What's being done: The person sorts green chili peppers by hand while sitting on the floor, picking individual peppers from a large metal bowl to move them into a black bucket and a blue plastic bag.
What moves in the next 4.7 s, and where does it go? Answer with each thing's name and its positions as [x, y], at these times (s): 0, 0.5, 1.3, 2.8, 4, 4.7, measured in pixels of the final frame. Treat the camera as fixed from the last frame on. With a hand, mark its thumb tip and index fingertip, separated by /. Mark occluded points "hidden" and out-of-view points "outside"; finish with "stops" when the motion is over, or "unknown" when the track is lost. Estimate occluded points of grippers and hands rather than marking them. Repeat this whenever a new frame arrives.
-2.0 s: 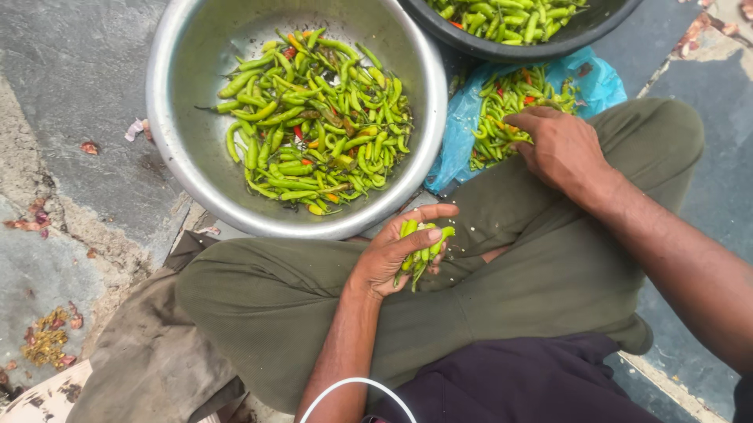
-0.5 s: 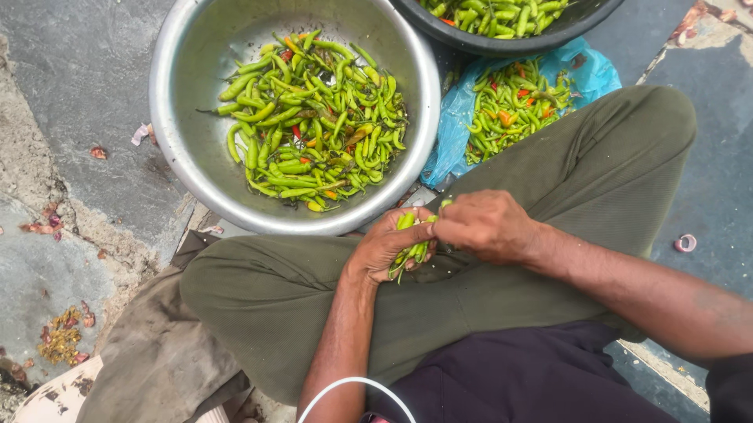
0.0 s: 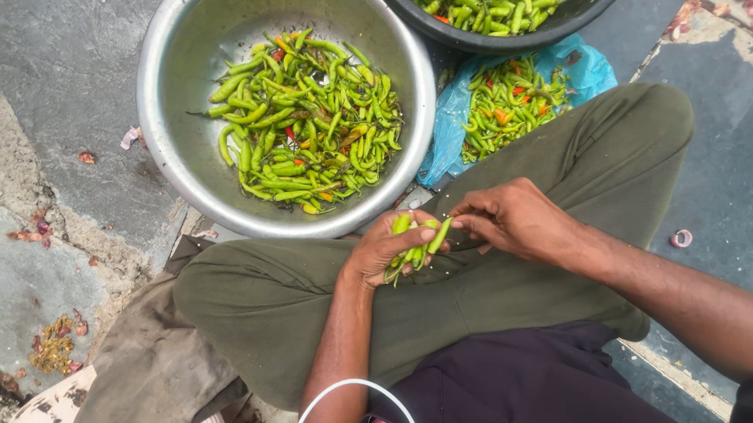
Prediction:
bunch of green chilies: [411, 247] [415, 248] [413, 250] [406, 244] [427, 268] [398, 249]
green chili: hidden hidden [334, 115] [462, 253] hidden hidden
left hand: [430, 231]/[438, 227] [435, 233]/[439, 230] [439, 238]/[438, 233] [423, 227]/[426, 223] [458, 268]/[458, 259] [419, 242]/[426, 228]
right hand: [463, 226]/[457, 219] [491, 128]/[476, 96] [364, 132]/[354, 132] [480, 239]/[451, 238] [312, 192]/[312, 180] [440, 233]/[433, 224]

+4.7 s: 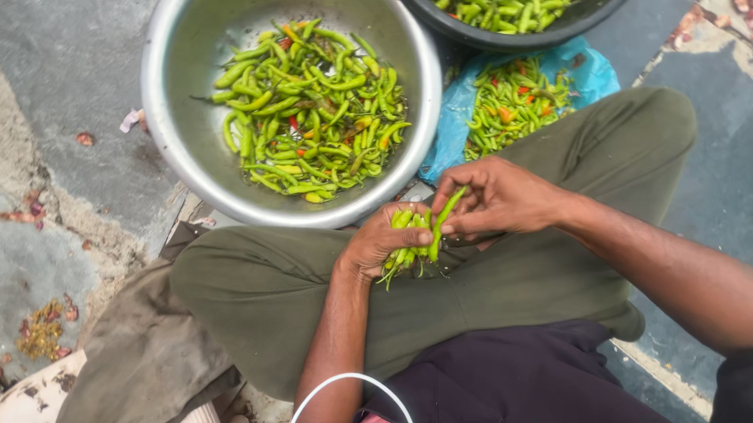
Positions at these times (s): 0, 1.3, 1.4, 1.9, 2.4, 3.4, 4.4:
bunch of green chilies: [407, 242] [423, 252] [423, 249] [422, 244] [426, 263] [427, 242] [405, 230]
green chili: hidden hidden hidden [335, 142] [467, 233] hidden hidden
left hand: [429, 235]/[436, 222] [449, 241]/[452, 239] [443, 239]/[448, 236] [442, 231]/[440, 223] [444, 268]/[455, 250] [449, 220]/[446, 217] [423, 206]/[425, 191]
right hand: [453, 227]/[445, 218] [500, 125]/[525, 116] [470, 127]/[500, 115] [346, 152]/[351, 132] [474, 239]/[460, 236] [504, 135]/[511, 125] [400, 138]/[399, 126]

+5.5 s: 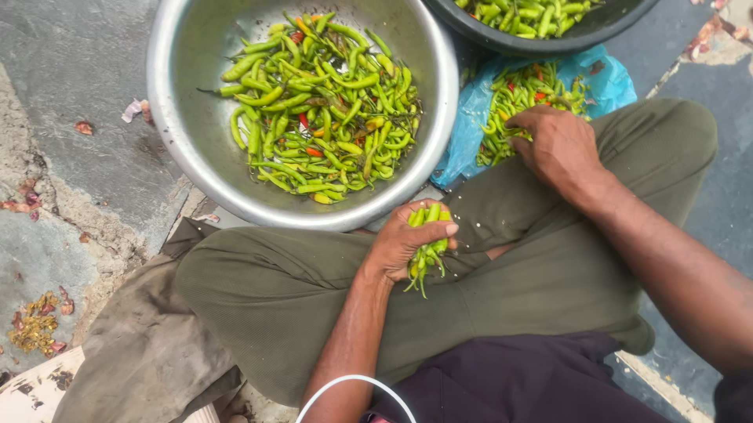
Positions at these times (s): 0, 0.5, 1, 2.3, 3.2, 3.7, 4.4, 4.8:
bunch of green chilies: [427, 242] [424, 239] [380, 219] [416, 233] [445, 240] [433, 239] [433, 241] [442, 252]
slender green chili: hidden hidden [414, 150] [430, 146] hidden hidden hidden hidden
green chili: hidden hidden hidden hidden hidden [442, 138] [452, 216] hidden
left hand: [455, 227]/[450, 218] [448, 224]/[446, 214] [387, 188]/[385, 181] [435, 210]/[434, 196] [473, 232]/[471, 222] [456, 218]/[455, 211] [454, 227]/[455, 212] [466, 246]/[464, 229]
right hand: [509, 140]/[511, 120] [373, 105]/[374, 96] [455, 169]/[447, 162] [445, 148]/[444, 138] [493, 137]/[489, 114] [448, 141]/[432, 140] [472, 218]/[466, 217] [538, 132]/[524, 108]

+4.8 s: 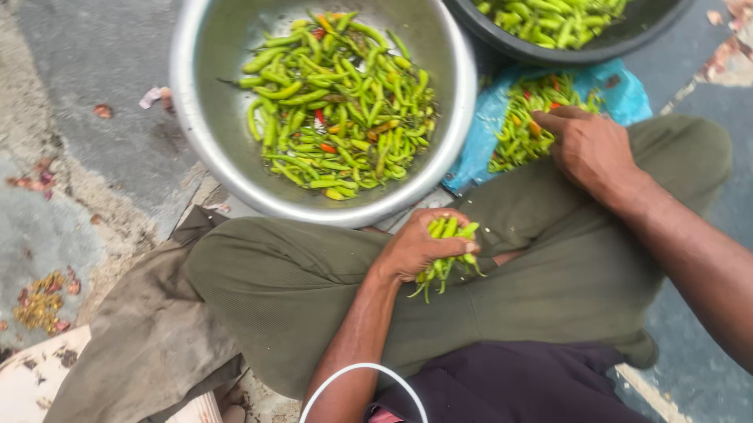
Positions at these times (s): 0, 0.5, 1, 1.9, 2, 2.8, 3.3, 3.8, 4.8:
bunch of green chilies: [447, 253] [444, 253] [439, 242] [440, 241] [442, 239] [441, 247] [460, 263] [460, 272] [441, 249]
green chili: hidden hidden [378, 103] [470, 223] [472, 221] hidden hidden hidden hidden
thin green chili: hidden hidden hidden hidden hidden [503, 186] [492, 257] hidden hidden
left hand: [472, 248]/[470, 231] [468, 239]/[469, 222] [462, 230]/[460, 216] [467, 236]/[467, 224] [466, 234]/[468, 223] [466, 234]/[465, 230] [482, 266]/[489, 254] [484, 275]/[485, 265] [466, 231]/[464, 225]
right hand: [547, 138]/[534, 113] [279, 142]/[249, 134] [381, 124]/[373, 104] [478, 248]/[489, 247] [474, 241]/[488, 241] [487, 196]/[500, 205] [508, 253]/[505, 239] [531, 138]/[540, 136] [432, 130]/[417, 122]

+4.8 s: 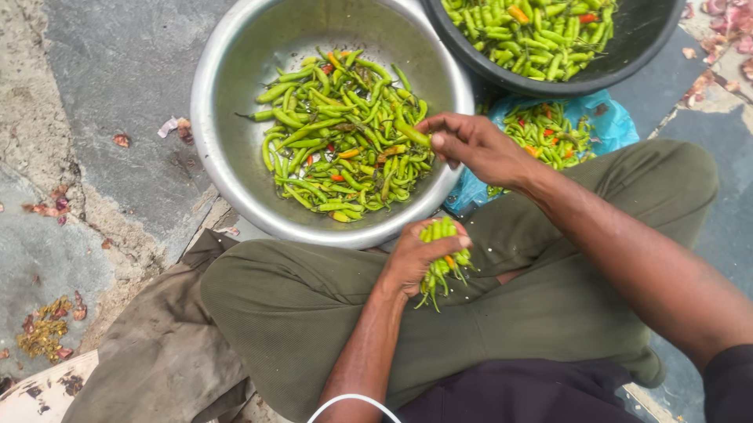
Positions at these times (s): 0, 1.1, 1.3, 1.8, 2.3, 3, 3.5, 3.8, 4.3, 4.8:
bunch of green chilies: [441, 257] [444, 258] [444, 264] [452, 271] [447, 265] [434, 259] [446, 262] [440, 255] [434, 254] [441, 258]
green chili: hidden [496, 235] [492, 260] hidden hidden hidden hidden hidden hidden hidden
green chili: hidden hidden hidden hidden hidden [393, 148] [481, 242] [467, 237] [455, 233] hidden
left hand: [466, 240]/[463, 234] [468, 250]/[467, 239] [468, 257]/[472, 242] [475, 276]/[480, 265] [469, 260]/[477, 244] [457, 251]/[461, 240] [467, 257]/[466, 242] [462, 251]/[462, 237] [460, 250]/[460, 238] [468, 253]/[466, 241]
right hand: [432, 143]/[418, 135] [511, 237]/[492, 228] [507, 252]/[496, 242] [497, 225]/[498, 211] [370, 164]/[363, 148] [404, 162]/[403, 164] [483, 249]/[484, 243] [472, 256]/[493, 256] [471, 238]/[478, 229] [486, 166]/[488, 137]

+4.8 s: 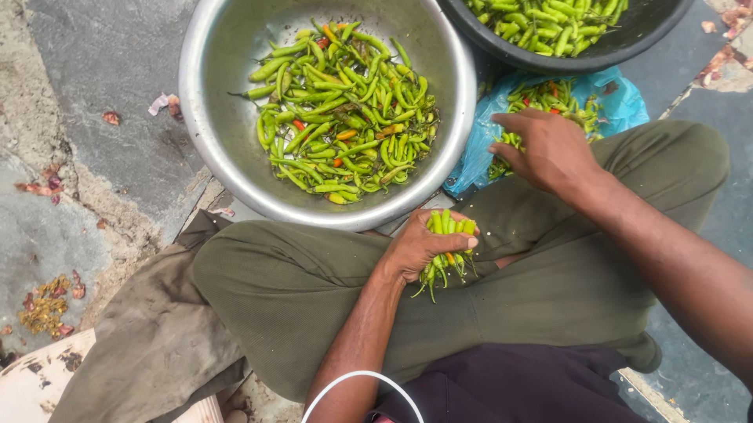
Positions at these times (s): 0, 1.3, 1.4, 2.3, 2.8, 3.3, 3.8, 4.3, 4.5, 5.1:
bunch of green chilies: [446, 249] [459, 263] [460, 263] [445, 253] [447, 254] [452, 270] [449, 257] [453, 258] [450, 255] [440, 251]
green chili: hidden hidden hidden hidden [421, 102] [486, 248] [476, 236] [480, 236] [476, 231] [462, 223]
left hand: [473, 243]/[472, 231] [484, 271]/[486, 255] [484, 266]/[485, 249] [466, 240]/[469, 225] [471, 240]/[472, 234] [469, 262]/[478, 248] [474, 242]/[470, 227] [477, 250]/[476, 236] [474, 244]/[472, 229] [459, 233]/[458, 222]
right hand: [493, 154]/[496, 124] [515, 258]/[507, 244] [505, 251]/[514, 242] [321, 144]/[322, 128] [423, 120]/[417, 112] [493, 244]/[486, 235] [504, 194]/[517, 195] [441, 141]/[439, 121] [325, 161]/[324, 152] [411, 133]/[403, 124]

